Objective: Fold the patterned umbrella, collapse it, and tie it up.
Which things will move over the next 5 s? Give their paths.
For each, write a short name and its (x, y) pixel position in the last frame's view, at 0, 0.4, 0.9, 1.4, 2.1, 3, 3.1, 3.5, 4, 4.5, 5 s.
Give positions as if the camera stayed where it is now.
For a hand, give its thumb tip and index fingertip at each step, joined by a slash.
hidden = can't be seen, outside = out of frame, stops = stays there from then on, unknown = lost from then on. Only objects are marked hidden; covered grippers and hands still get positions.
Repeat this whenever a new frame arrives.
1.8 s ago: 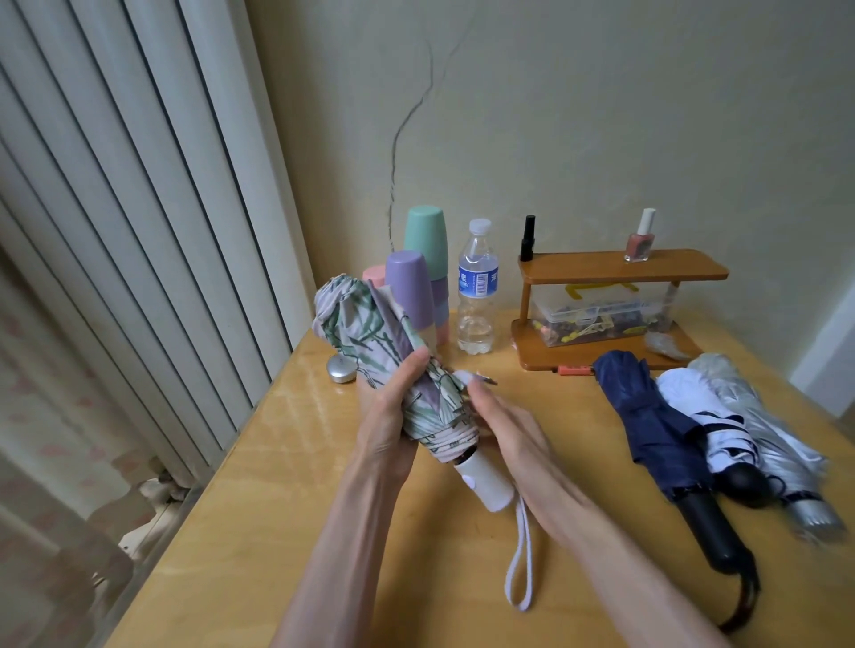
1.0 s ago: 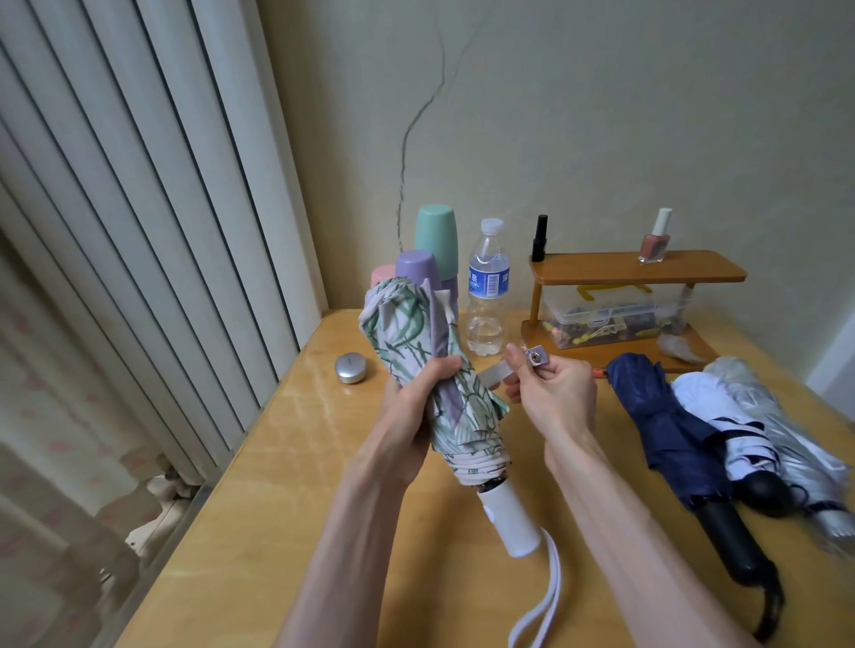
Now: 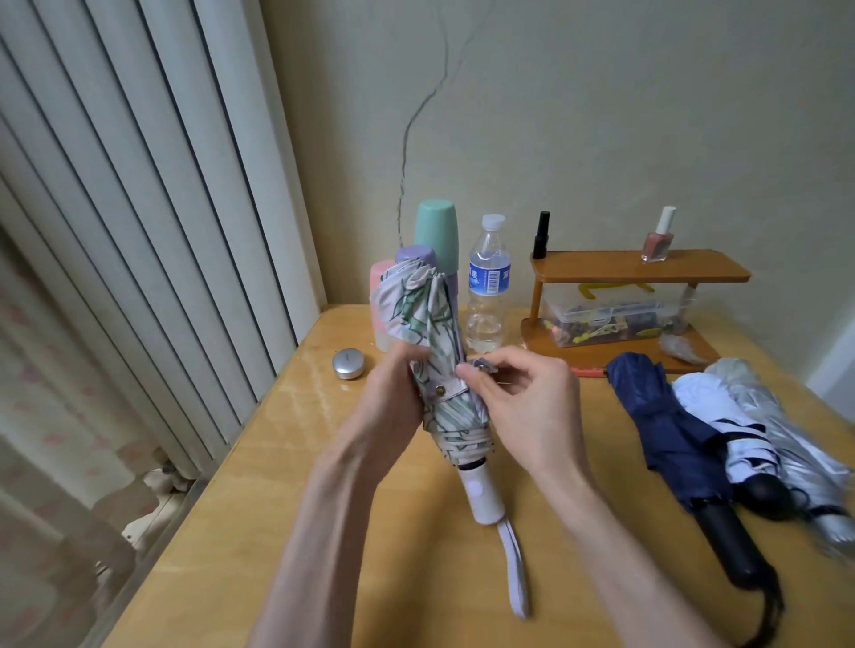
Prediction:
leaf-patterned umbrella with white handle: (446, 390) (439, 404) (430, 408) (418, 391) (422, 396) (425, 379) (424, 379) (425, 380) (415, 382) (429, 388) (453, 391)
left hand: (434, 347)/(451, 340) (435, 337)/(447, 355) (443, 345)/(458, 356) (424, 334)/(436, 347) (428, 336)/(438, 351) (420, 314)/(420, 310) (419, 314)/(420, 311) (424, 320)/(426, 318) (412, 329)/(426, 331) (420, 327)/(434, 329) (430, 329)/(424, 317)
right hand: (463, 367)/(469, 369) (459, 371)/(461, 386) (504, 357)/(495, 384) (468, 354)/(454, 370) (482, 362)/(481, 373) (439, 374)/(438, 368) (439, 374)/(437, 369) (444, 382)/(442, 384) (423, 391)/(422, 390) (433, 379)/(455, 368) (424, 389)/(434, 367)

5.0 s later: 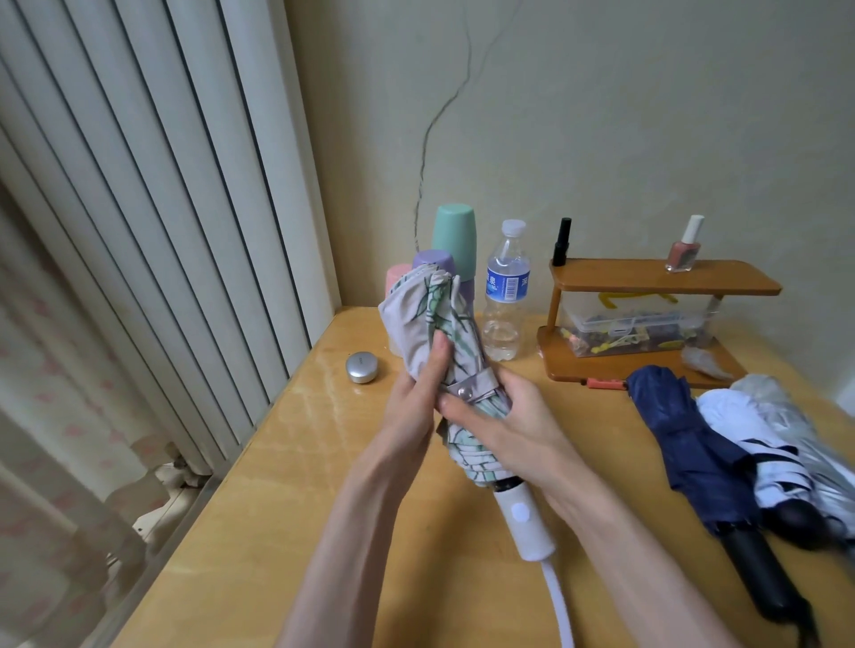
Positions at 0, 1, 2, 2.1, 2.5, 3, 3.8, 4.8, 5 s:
leaf-patterned umbrella with white handle: (470, 401) (522, 380) (522, 391) (523, 390) (525, 390) (507, 403) (514, 405) (502, 403) (506, 397)
left hand: (448, 337)/(441, 324) (440, 324)/(428, 320) (440, 332)/(425, 347) (435, 333)/(425, 351) (439, 324)/(423, 308) (446, 336)/(430, 347) (444, 338)/(436, 348) (429, 352)/(417, 357) (414, 350)/(407, 335)
right hand: (441, 399)/(451, 376) (494, 411)/(508, 382) (499, 416)/(515, 350) (502, 415)/(517, 347) (520, 418)/(520, 336) (511, 434)/(497, 365) (473, 437)/(484, 367) (478, 435)/(493, 384) (486, 425)/(508, 365)

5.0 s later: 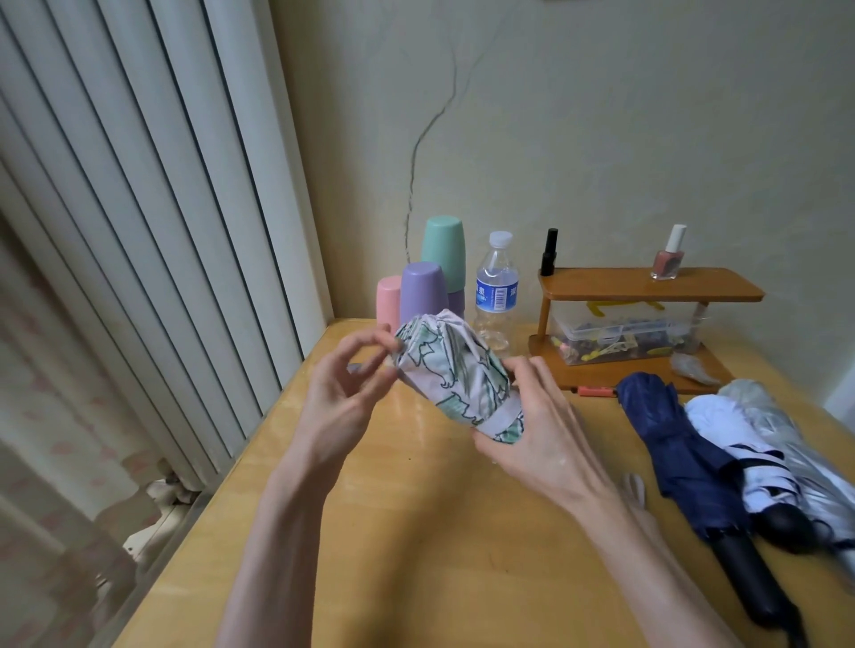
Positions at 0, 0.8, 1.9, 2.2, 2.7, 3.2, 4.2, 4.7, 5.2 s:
leaf-patterned umbrella with white handle: (494, 408) (507, 395) (506, 390) (509, 400) (500, 399) (511, 401) (524, 387) (520, 391) (516, 395)
left hand: (402, 362)/(395, 347) (444, 346)/(422, 339) (402, 332)/(402, 334) (457, 342)/(439, 348) (442, 336)/(432, 352) (439, 336)/(430, 360) (450, 340)/(445, 349) (425, 343)/(440, 332) (442, 353)/(433, 349)
right hand: (476, 436)/(497, 375) (496, 431)/(517, 361) (493, 422)/(521, 364) (502, 433)/(523, 369) (467, 428)/(501, 376) (485, 428)/(497, 361) (517, 413)/(541, 362) (513, 418)/(534, 368) (505, 422)/(525, 370)

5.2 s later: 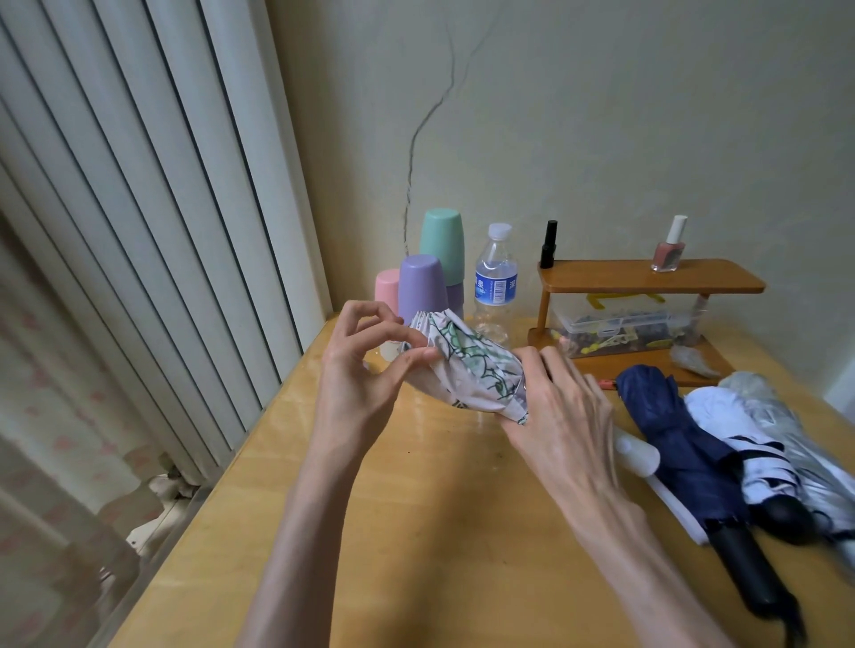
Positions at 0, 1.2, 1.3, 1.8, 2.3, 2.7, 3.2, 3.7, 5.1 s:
leaf-patterned umbrella with white handle: (514, 387) (522, 379) (512, 386) (505, 386) (464, 428) (449, 421) (457, 435) (545, 443) (644, 444)
white umbrella with black stripes: (752, 457) (752, 457) (752, 457) (752, 457) (752, 457) (752, 457) (752, 457) (752, 457) (834, 445)
left hand: (440, 345)/(430, 341) (449, 323)/(430, 323) (469, 329)/(427, 318) (423, 327)/(408, 307) (436, 356)/(424, 333) (423, 335)/(397, 344) (426, 338)/(387, 320) (546, 427)/(528, 402) (719, 467)/(630, 380)
right hand: (504, 415)/(523, 363) (507, 410)/(535, 351) (506, 412)/(526, 351) (491, 411)/(520, 359) (449, 460)/(455, 433) (429, 452)/(450, 390) (441, 479)/(443, 439) (539, 467)/(555, 406) (777, 445)/(832, 408)

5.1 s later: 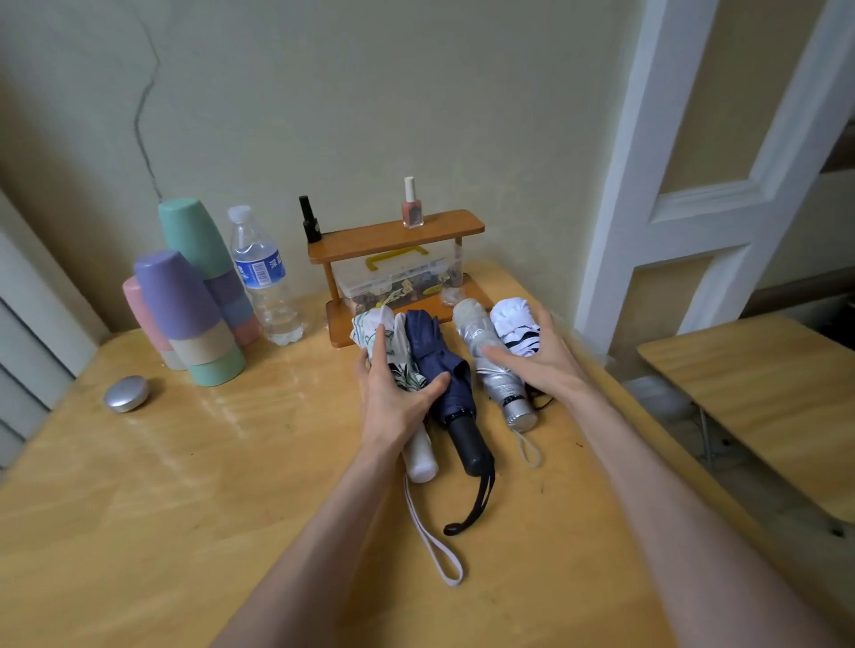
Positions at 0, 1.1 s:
leaf-patterned umbrella with white handle: (397, 377) (230, 424)
navy umbrella with black handle: (445, 385) (277, 422)
white umbrella with black stripes: (520, 337) (345, 371)
silver umbrella: (492, 363) (305, 408)
left hand: (448, 377)/(381, 326) (274, 413)/(232, 368)
right hand: (485, 348)/(525, 309) (323, 384)/(346, 346)

